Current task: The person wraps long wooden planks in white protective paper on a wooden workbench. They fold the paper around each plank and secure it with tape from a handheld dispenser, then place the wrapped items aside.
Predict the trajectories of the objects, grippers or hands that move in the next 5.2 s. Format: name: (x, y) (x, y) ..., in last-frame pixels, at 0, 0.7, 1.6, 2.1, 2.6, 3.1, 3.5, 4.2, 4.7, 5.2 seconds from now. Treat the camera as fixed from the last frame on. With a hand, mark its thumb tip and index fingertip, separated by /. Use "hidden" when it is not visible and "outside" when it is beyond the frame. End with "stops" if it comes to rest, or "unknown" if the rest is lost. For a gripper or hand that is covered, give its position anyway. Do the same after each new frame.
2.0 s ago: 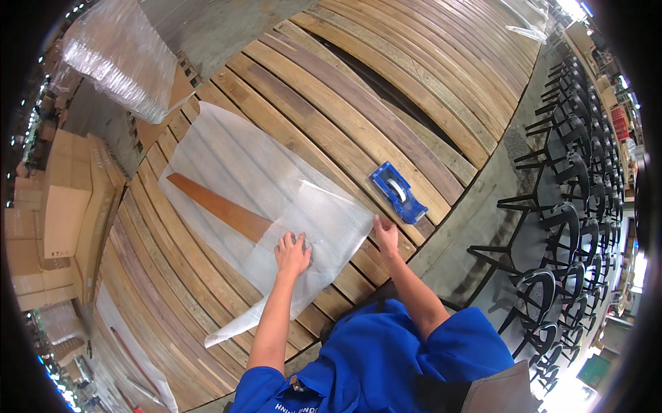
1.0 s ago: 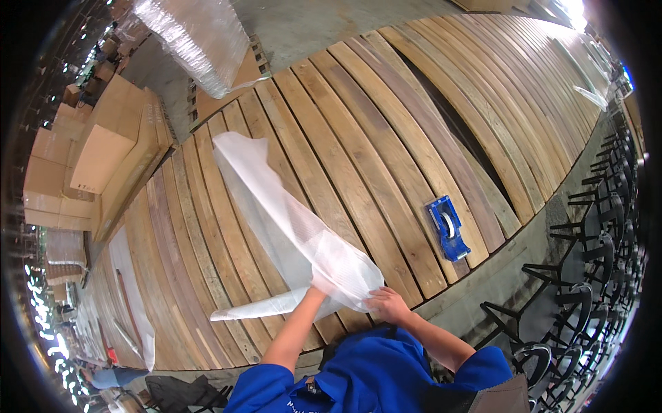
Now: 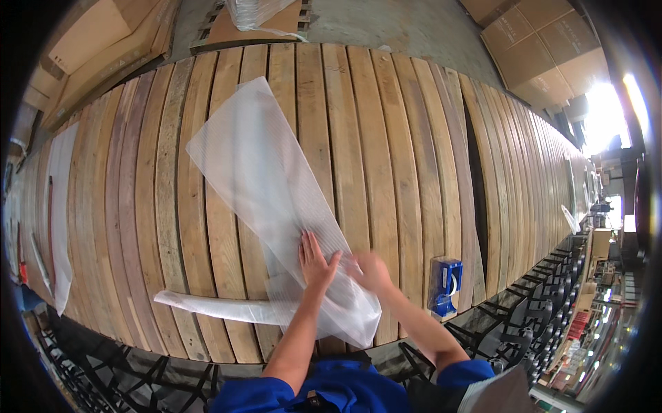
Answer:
V-shaped brown wooden plank: (316, 232) (323, 188) (289, 316) (224, 278) (224, 288) (241, 272) (231, 316) (167, 407) outside (291, 386)
white foam wrapping sheet: (284, 201) (296, 163) (255, 251) (198, 350) (146, 304) (195, 237) (190, 279) (124, 383) outside (304, 379)
left hand: (339, 253)/(309, 232) (326, 249)/(323, 231) (334, 362)/(320, 334) (269, 321)/(247, 273) (290, 342)/(263, 295) (207, 296)/(231, 264) (215, 315)/(245, 291) outside/(159, 374) outside/(99, 407) unknown
right hand: (342, 273)/(348, 261) (308, 216)/(345, 187) (259, 101)/(232, 109) unknown

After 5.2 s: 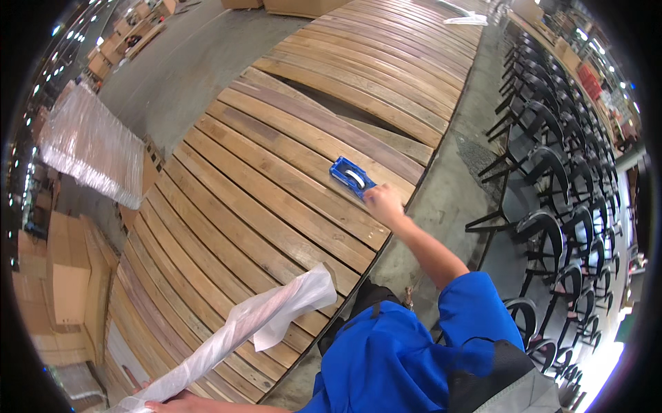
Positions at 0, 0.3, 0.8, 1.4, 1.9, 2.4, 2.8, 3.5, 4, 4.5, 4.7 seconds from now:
V-shaped brown wooden plank: (222, 344) (215, 352) (207, 362) (143, 386) (132, 396) (144, 364) (212, 266) (243, 258) (256, 273) (272, 280) (269, 280)
white foam wrapping sheet: (230, 337) (226, 343) (216, 354) (143, 386) (125, 397) (130, 365) (196, 262) (243, 258) (256, 273) (267, 275) (265, 277)
left hand: (141, 400)/(131, 400) (141, 411)/(135, 395) outside/(130, 401) (138, 402)/(118, 389) (152, 402)/(129, 385) (148, 381)/(122, 368) (253, 301)/(244, 290) (257, 307)/(254, 313) (269, 313)/(264, 313) (281, 308)/(277, 311) (285, 307)/(283, 310)
right hand: (363, 204)/(364, 201) (364, 188)/(371, 191) (383, 203)/(390, 207) (279, 277)/(282, 283) (139, 399)/(153, 392) (194, 356)/(191, 332) (266, 306)/(257, 285) (258, 258)/(271, 253) (284, 278)/(283, 267) (301, 318)/(298, 308) (310, 319)/(303, 312)

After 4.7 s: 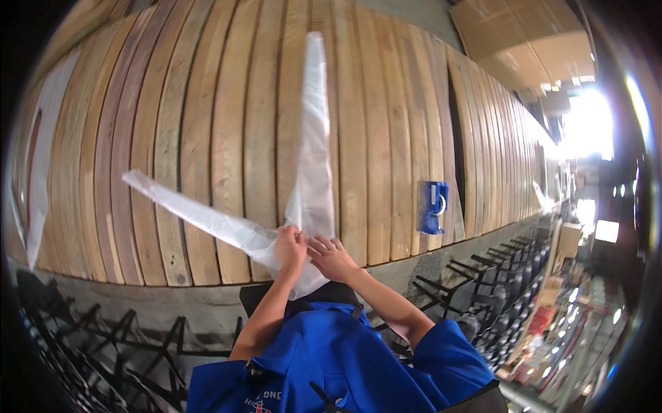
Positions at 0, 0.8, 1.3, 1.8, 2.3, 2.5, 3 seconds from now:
V-shaped brown wooden plank: (311, 196) (299, 190) (304, 186) (309, 191) (315, 182) (317, 179) (310, 195)
white foam wrapping sheet: (311, 191) (300, 183) (305, 180) (309, 185) (316, 176) (318, 171) (311, 186)
left hand: (301, 232)/(296, 232) (294, 236)/(288, 226) (295, 238)/(289, 225) (307, 246)/(301, 229) (315, 250)/(308, 230) (317, 246)/(311, 226) (313, 246)/(303, 227)
right hand: (313, 262)/(310, 251) (431, 217)/(426, 220) (421, 233)/(421, 236) (356, 243)/(358, 245) (296, 217)/(307, 206) (308, 214)/(321, 205) (421, 200)/(436, 194)

